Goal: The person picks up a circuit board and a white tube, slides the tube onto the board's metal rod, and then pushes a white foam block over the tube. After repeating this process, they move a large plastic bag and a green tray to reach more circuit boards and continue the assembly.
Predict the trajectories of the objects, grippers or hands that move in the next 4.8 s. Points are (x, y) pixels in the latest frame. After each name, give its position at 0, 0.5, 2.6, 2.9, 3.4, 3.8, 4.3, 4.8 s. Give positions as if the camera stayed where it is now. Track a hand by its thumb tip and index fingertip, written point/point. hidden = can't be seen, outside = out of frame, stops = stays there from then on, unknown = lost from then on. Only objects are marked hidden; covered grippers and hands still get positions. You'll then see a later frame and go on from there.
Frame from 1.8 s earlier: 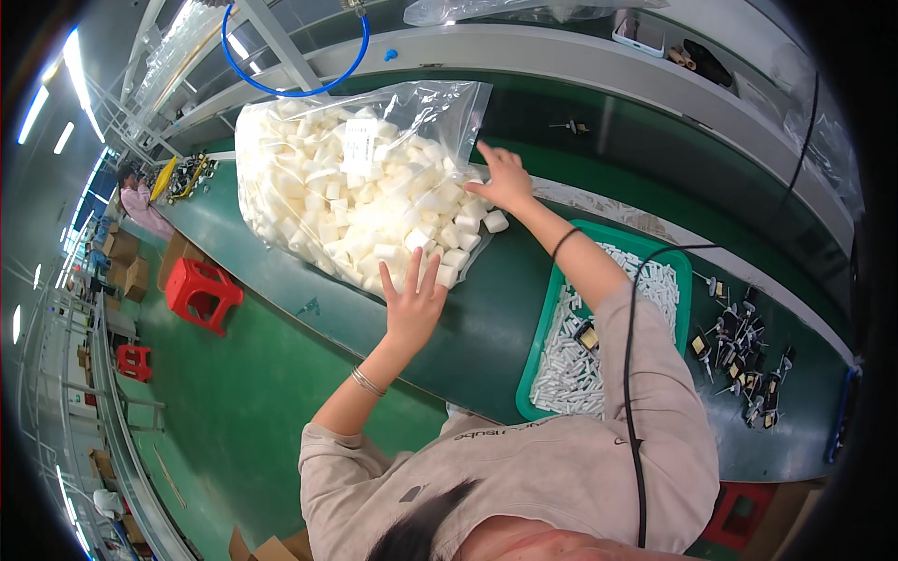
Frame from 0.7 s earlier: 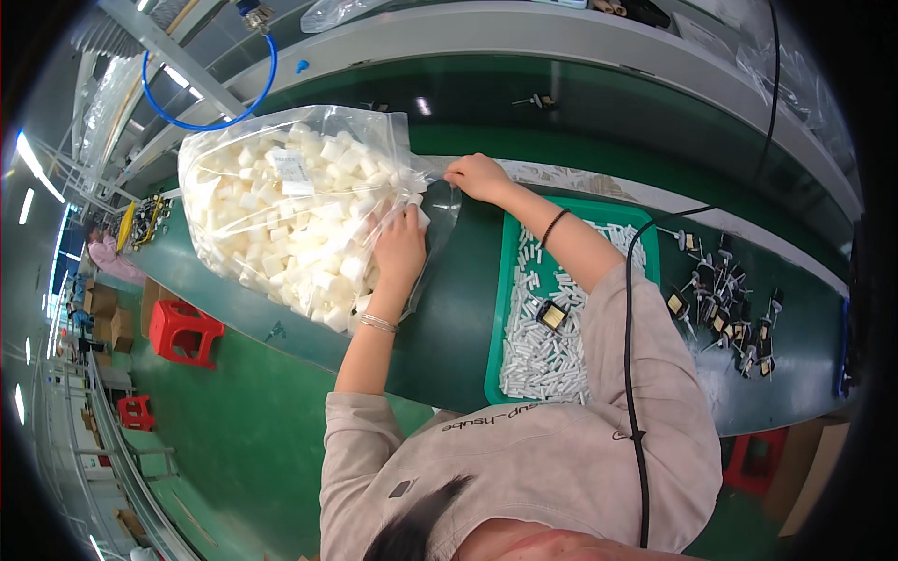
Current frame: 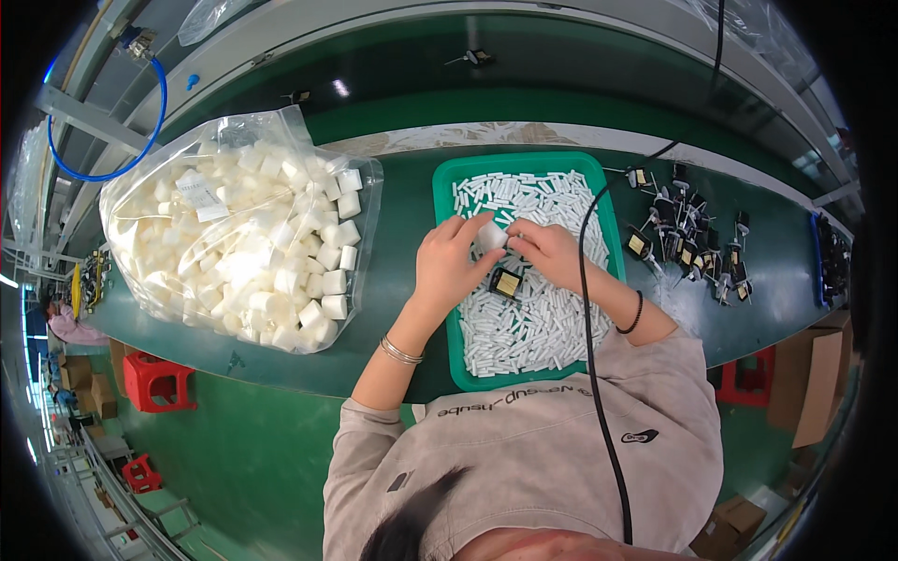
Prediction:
large clear plastic bag of foam blocks: (239, 236) (230, 237) (195, 357) (191, 246) (204, 286) (818, 345) (810, 329) (793, 261)
left hand: (496, 247)/(491, 213) (355, 238)/(332, 206) (94, 238)/(77, 244) (64, 149)/(69, 122) unknown
right hand: (513, 237)/(516, 235) (473, 161)/(475, 160) (80, 318)/(95, 275) (514, 270)/(507, 201) unknown

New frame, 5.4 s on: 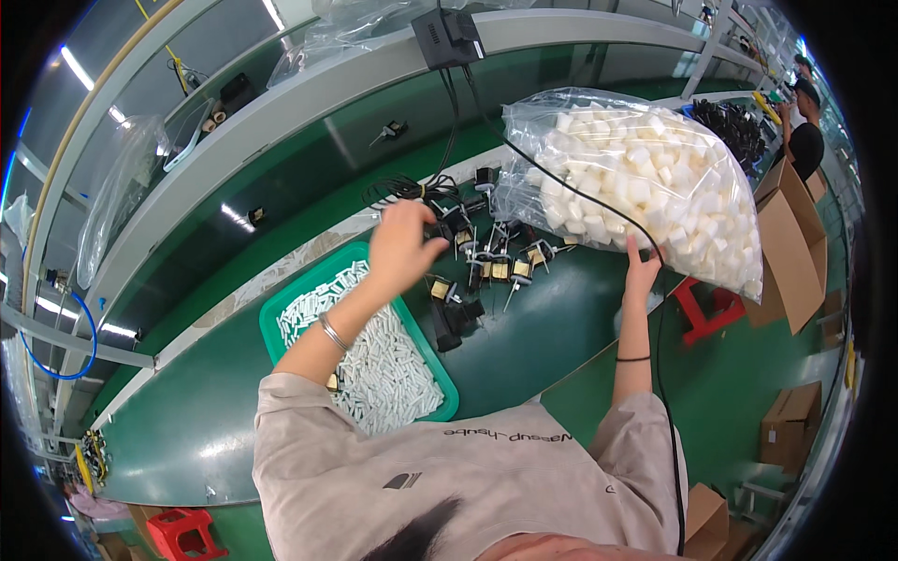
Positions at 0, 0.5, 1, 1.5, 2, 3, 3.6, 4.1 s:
large clear plastic bag of foam blocks: (638, 182) (660, 187) stops
black device with strap and coiled wire: (432, 224) (424, 222) (396, 200) outside outside outside hidden hidden
black device with strap: (452, 323) (452, 323) (473, 300) (498, 34) hidden hidden hidden hidden
black box with long cable: (446, 38) (446, 38) (446, 38) (391, 29) hidden hidden hidden hidden
left hand: (444, 246)/(435, 217) (433, 228)/(431, 208) (379, 191)/(388, 165) outside unknown
right hand: (630, 233)/(654, 230) (453, 329)/(472, 276) (476, 300)/(506, 259) (523, 77)/(561, 15) unknown

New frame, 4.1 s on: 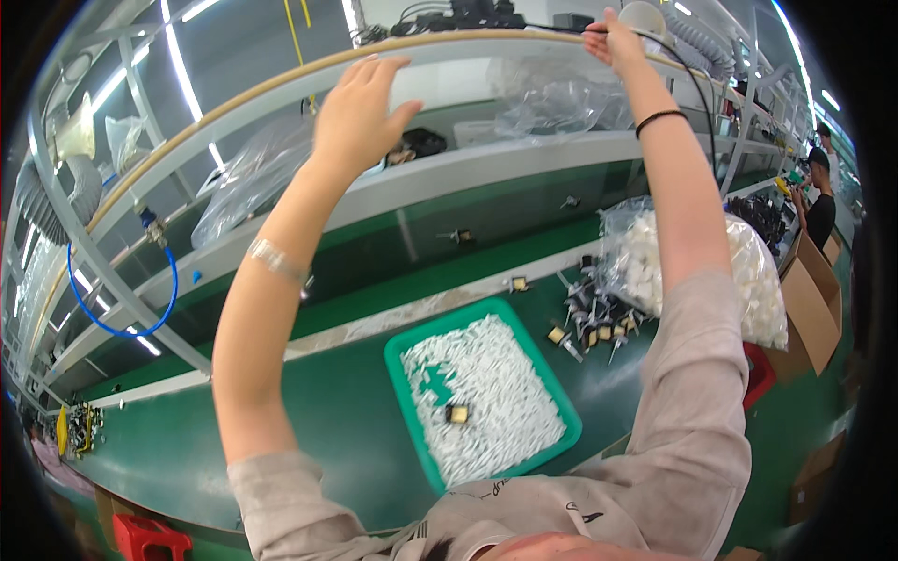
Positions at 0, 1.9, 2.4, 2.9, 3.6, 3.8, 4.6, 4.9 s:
green tray of white tubes: (480, 396) (480, 396) (480, 396) (480, 396) (480, 396) (470, 392) (344, 415) (333, 420)
pile of circuit boards with metal rods: (596, 311) (596, 311) (596, 311) (596, 311) (592, 326) (589, 327) (582, 313) (527, 346)
circuit board with metal rod: (460, 236) (456, 265) (554, 309) hidden hidden hidden hidden hidden
circuit board with metal rod: (518, 285) (518, 285) (518, 285) (518, 285) (518, 285) (518, 285) (518, 285) (466, 290)
left hand: (418, 95)/(409, 57) (478, 254)/(478, 239) (569, 314)/(569, 295) (563, 285)/(562, 269) (468, 280)/(457, 262) (394, 339)/(387, 330) (240, 424)/(238, 427) (233, 454)/(233, 458)
right hand: (609, 14)/(590, 30) (671, 70)/(657, 79) (580, 201)/(599, 174) (646, 303)/(651, 291) (613, 326)/(635, 302) (616, 315)/(623, 296) (553, 268)/(542, 271) (478, 286)/(470, 290)

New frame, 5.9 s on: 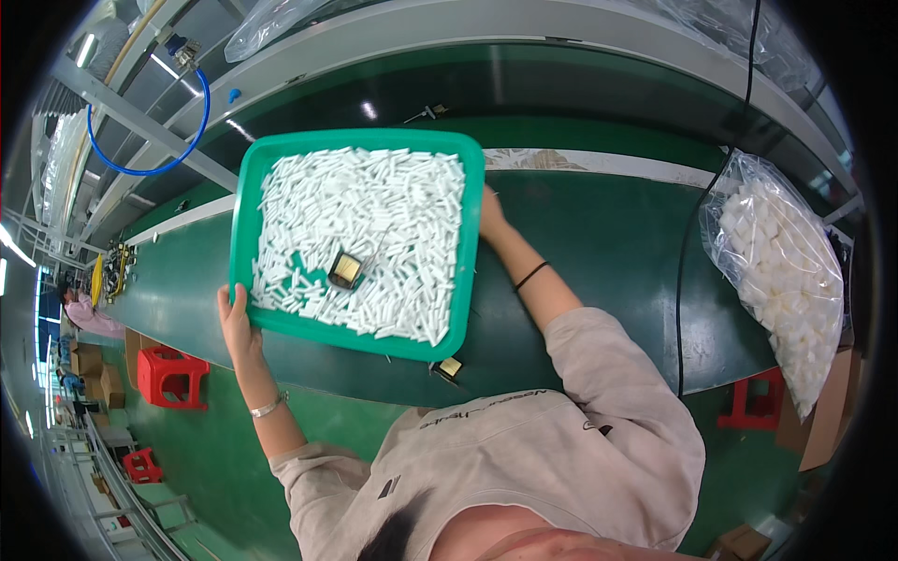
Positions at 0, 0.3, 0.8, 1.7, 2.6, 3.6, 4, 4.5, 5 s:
large clear plastic bag of foam blocks: (779, 266) (779, 266) (779, 266) (771, 283) (749, 290) (778, 268) (765, 281) stops
green tray of white tubes: (358, 241) (443, 225) (573, 253) (597, 237) (597, 237) (597, 237) (585, 254) (563, 275) (563, 275)
left hand: (238, 279)/(240, 281) (308, 225)/(306, 220) (498, 168)/(484, 151) (432, 404)/(436, 403) (775, 189)/(770, 212) (744, 225)/(739, 215) (636, 227)/(632, 208) (646, 270)/(651, 256) (696, 248)/(710, 240)
right hand: (451, 192)/(449, 179) (527, 201)/(519, 190) (683, 260)/(690, 261) (718, 299)/(712, 292) (799, 357)/(800, 366) (755, 298)/(769, 311) (650, 353)/(663, 323) (673, 326)/(685, 300) (682, 296)/(719, 275)

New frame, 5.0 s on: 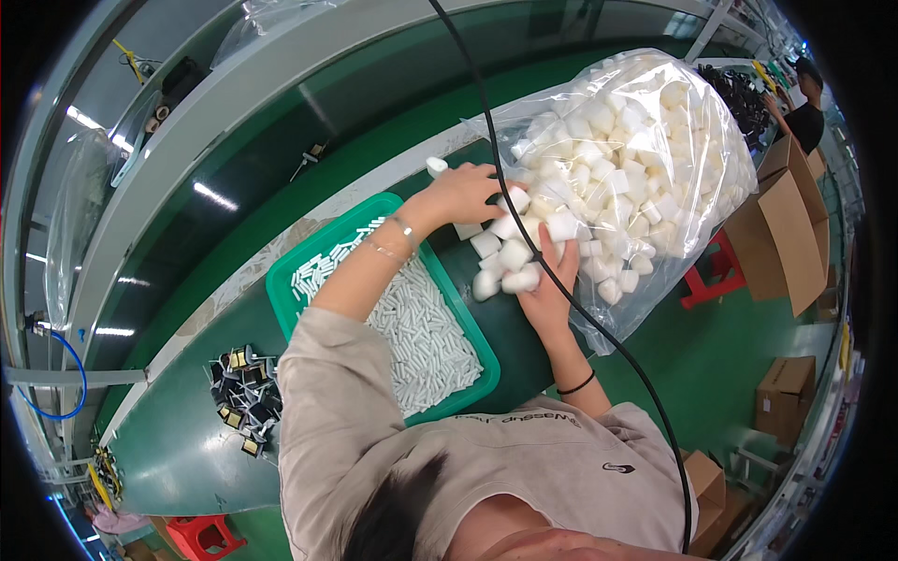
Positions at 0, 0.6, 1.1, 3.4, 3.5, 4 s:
circuit board with metal rod: (312, 154) (312, 154) (312, 154) (266, 298) (265, 299) (285, 330)
small white tube: hidden hidden hidden (361, 272) (359, 272) (346, 307)
left hand: (503, 209)/(520, 186) (534, 249)/(547, 227) (374, 177)/(377, 163) (322, 293)/(308, 280) (324, 294)/(308, 280) (354, 321)/(327, 305)
right hand: (513, 269)/(543, 224) (486, 313)/(489, 292) (450, 332)/(447, 283) (368, 274)/(358, 263) (368, 273)/(358, 262) (365, 301)/(357, 290)

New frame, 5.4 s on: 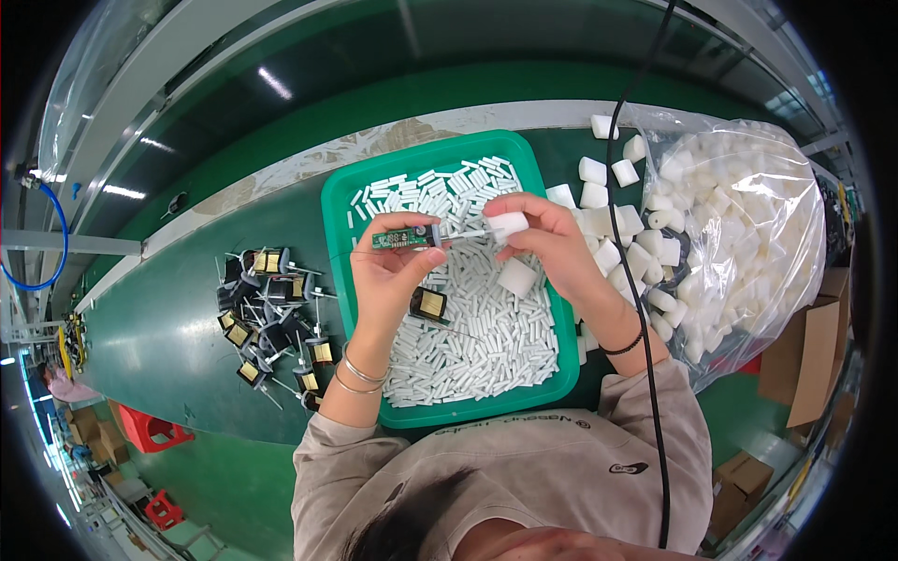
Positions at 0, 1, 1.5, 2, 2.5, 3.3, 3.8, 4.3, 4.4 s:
circuit board with metal rod: (407, 238) (439, 266) (432, 258) (433, 250) (465, 83) (510, 82) stops
circuit board with metal rod: (177, 203) (177, 203) (177, 203) (177, 203) (177, 203) (226, 152) (459, 264) (410, 254) (395, 257)
white foam block: (508, 224) (498, 251) (484, 243) (475, 233) (489, 76) (536, 82) stops
left hand: (444, 250)/(425, 217) (471, 272)/(457, 240) (466, 265)/(452, 231) (467, 253)/(455, 231) (293, 151)/(270, 136) (233, 156)/(253, 145) (448, 258)/(431, 238) (411, 246)/(390, 217) (403, 248)/(385, 216)
right hand: (509, 229)/(490, 206) (512, 231)/(488, 214) (496, 252)/(481, 218) (476, 237)/(474, 219) (487, 64)/(492, 70) (516, 223)/(514, 212) (482, 272)/(479, 259) (474, 275)/(473, 267) (473, 272)/(472, 264)

